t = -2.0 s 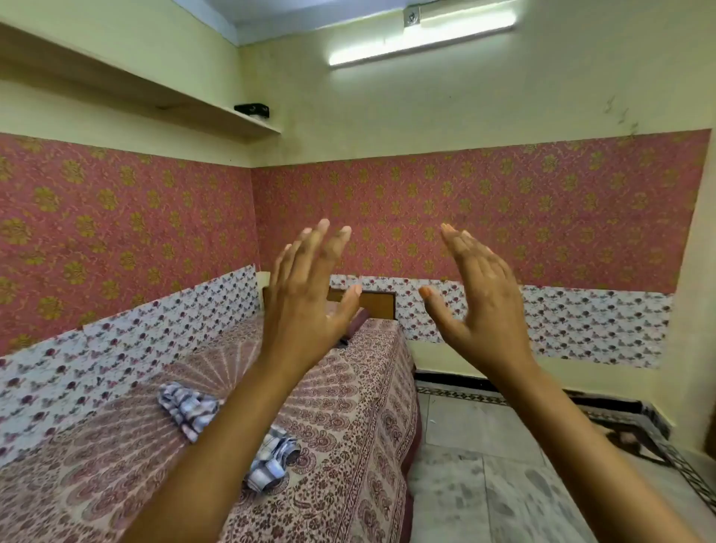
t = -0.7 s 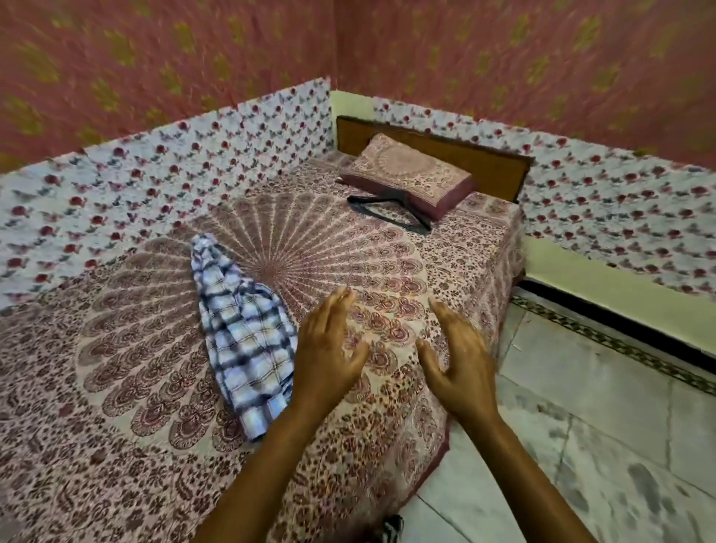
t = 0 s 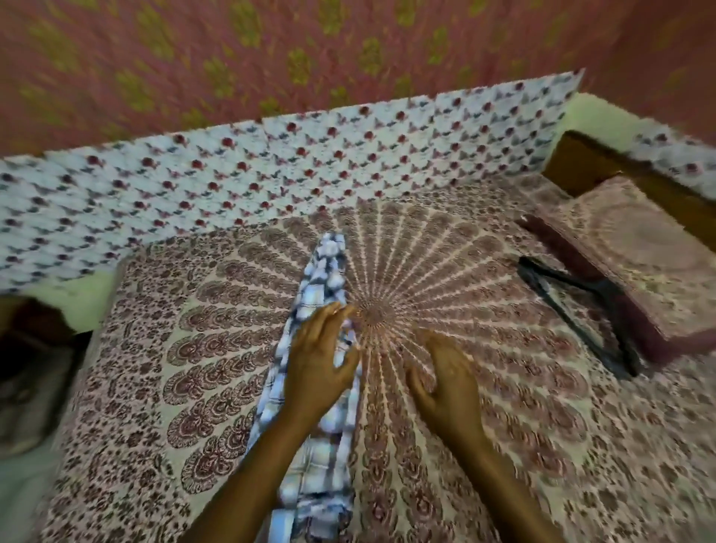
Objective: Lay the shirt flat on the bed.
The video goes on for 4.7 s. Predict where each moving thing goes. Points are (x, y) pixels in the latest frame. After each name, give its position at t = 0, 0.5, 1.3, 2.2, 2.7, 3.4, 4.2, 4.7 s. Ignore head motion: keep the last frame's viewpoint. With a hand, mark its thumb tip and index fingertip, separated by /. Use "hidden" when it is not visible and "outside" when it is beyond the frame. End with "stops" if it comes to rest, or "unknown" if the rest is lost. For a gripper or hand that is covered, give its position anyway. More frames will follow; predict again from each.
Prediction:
blue plaid shirt: (333, 416) (333, 416) (328, 331) (338, 326) (346, 292) (510, 301) (568, 473) (410, 316)
left hand: (358, 342)/(348, 307) (316, 269)/(309, 267) (318, 266)/(313, 261) (313, 262)/(323, 255) (290, 183)/(284, 181) outside unknown
right hand: (407, 362)/(417, 326) (356, 271)/(356, 261) (355, 259)/(352, 250) (364, 261)/(367, 252) (370, 220)/(386, 210) outside unknown

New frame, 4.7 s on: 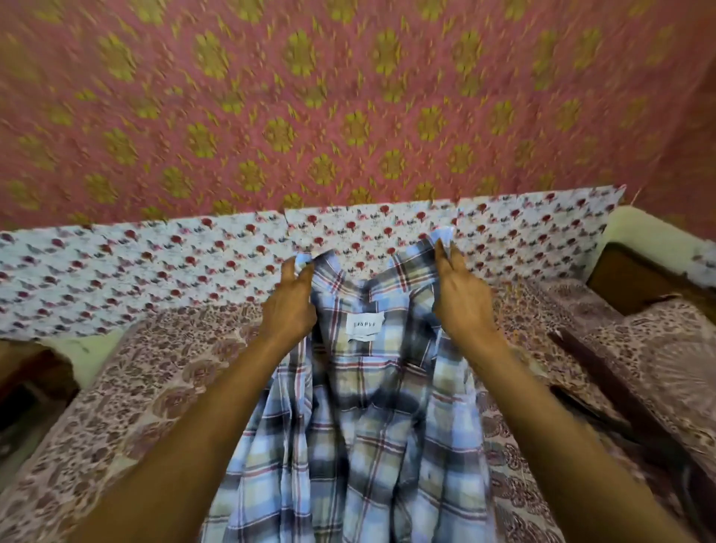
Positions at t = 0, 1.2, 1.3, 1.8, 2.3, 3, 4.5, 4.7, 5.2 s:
blue plaid shirt: (364, 470) (361, 495) (361, 495) (359, 509) (346, 507) (349, 521) (326, 523) (321, 519) (307, 504)
left hand: (301, 302)/(306, 258) (303, 515)/(312, 488) outside/(302, 526) outside outside outside outside outside outside
right hand: (452, 293)/(442, 239) (332, 504)/(328, 496) (313, 524)/(316, 522) outside outside outside outside outside (207, 494)/(225, 482)

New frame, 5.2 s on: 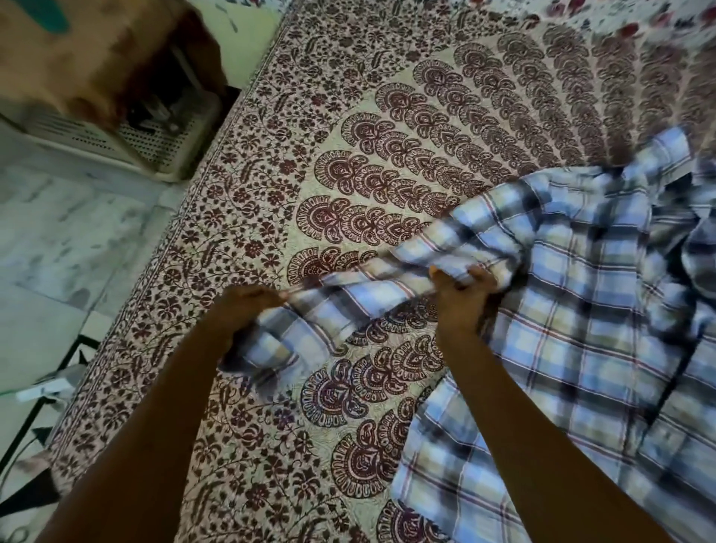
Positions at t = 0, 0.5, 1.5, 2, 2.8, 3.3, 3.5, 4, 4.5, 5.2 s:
blue plaid shirt: (615, 358) (589, 339) (553, 367) (654, 382) (633, 327) (599, 291) (599, 297) (590, 314) (607, 343) (654, 372)
left hand: (285, 298)/(286, 302) (272, 337)/(238, 337) (237, 387)/(239, 376) (343, 323)/(342, 308) (547, 178)/(542, 164) (520, 145)/(517, 137) (522, 174)/(513, 152) (467, 181)/(456, 170) (587, 214)/(579, 211) (706, 245)/(696, 227)
right hand: (433, 270)/(464, 267) (404, 306)/(406, 308) (325, 337)/(324, 342) (500, 331)/(501, 332) (638, 192)/(638, 203) (618, 162)/(622, 178) (603, 187)/(628, 198) (596, 216)/(617, 205) outside outside

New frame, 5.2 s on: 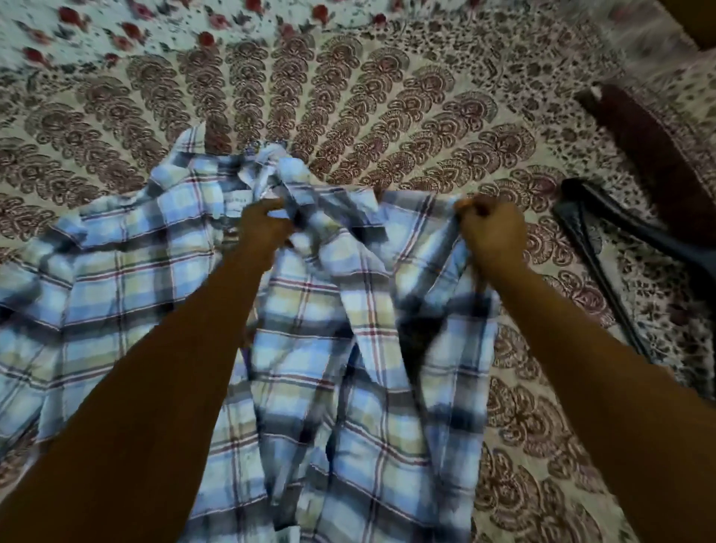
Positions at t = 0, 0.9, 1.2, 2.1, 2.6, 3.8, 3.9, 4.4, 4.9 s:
blue plaid shirt: (274, 386) (276, 346) (274, 354) (223, 410) (238, 403) (242, 403) (242, 402) (239, 412) (243, 400)
left hand: (286, 226)/(283, 209) (294, 211)/(277, 188) (336, 379)/(324, 367) outside outside outside outside outside outside/(218, 537)
right hand: (466, 197)/(463, 203) (405, 230)/(416, 204) (393, 400)/(388, 382) outside/(398, 522) outside outside outside outside outside

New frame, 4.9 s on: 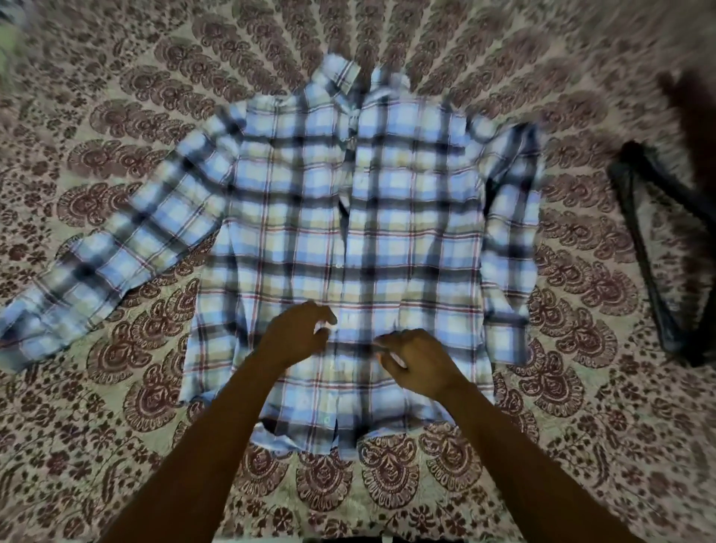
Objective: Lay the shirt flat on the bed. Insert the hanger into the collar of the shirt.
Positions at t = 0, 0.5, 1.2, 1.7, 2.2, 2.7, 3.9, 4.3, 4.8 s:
blue plaid shirt: (345, 257) (345, 257) (357, 242) (346, 231) (346, 231) (346, 231) (346, 231) (354, 233) (359, 212)
black clothes hanger: (677, 230) (677, 230) (677, 230) (677, 230) (684, 241) (607, 204) (275, 124) (244, 116) (332, 107)
left hand: (327, 330)/(331, 322) (498, 278)/(490, 274) (572, 326)/(562, 329) (602, 294)/(587, 291) (674, 232)/(672, 229) (632, 179)/(643, 147) (242, 107)/(243, 106) (217, 100)/(211, 93) (306, 86)/(301, 77)
right hand: (381, 355)/(377, 348) (566, 319)/(558, 300) (604, 367)/(591, 362) (687, 347)/(694, 343) outside (697, 276)/(706, 256) (371, 153)/(387, 152) (356, 149)/(374, 131) (372, 94)/(376, 107)

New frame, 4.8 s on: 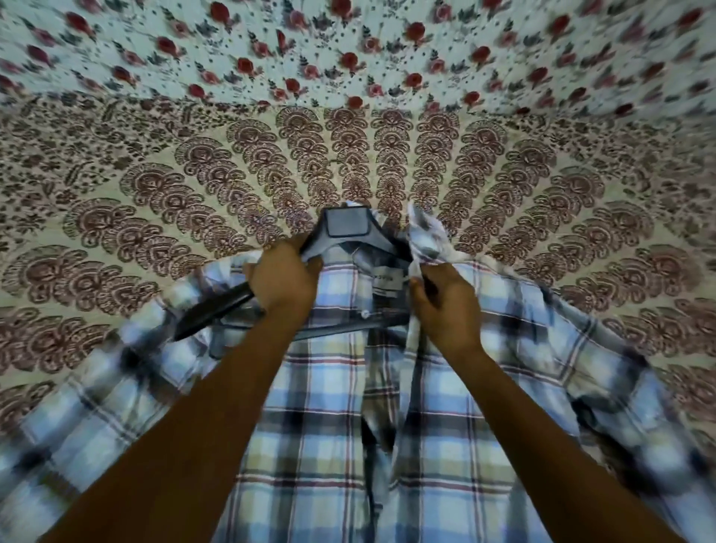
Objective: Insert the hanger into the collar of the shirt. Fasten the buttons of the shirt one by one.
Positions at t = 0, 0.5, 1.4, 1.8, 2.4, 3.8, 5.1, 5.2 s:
blue plaid shirt: (392, 442) (385, 428) (383, 449) (364, 459) (374, 434) (362, 480) (367, 478) (366, 500)
black clothes hanger: (347, 263) (405, 250) (428, 251) (415, 251) (375, 235) (375, 235) hidden hidden
left hand: (317, 253)/(309, 237) (393, 248)/(386, 224) (318, 279)/(320, 279) (285, 236)/(284, 257) (367, 285)/(351, 251) (310, 479)/(293, 455) outside outside
right hand: (414, 275)/(417, 287) (460, 267)/(468, 244) (485, 266)/(489, 245) (475, 268)/(477, 252) (429, 269)/(431, 253) outside/(402, 539) outside outside

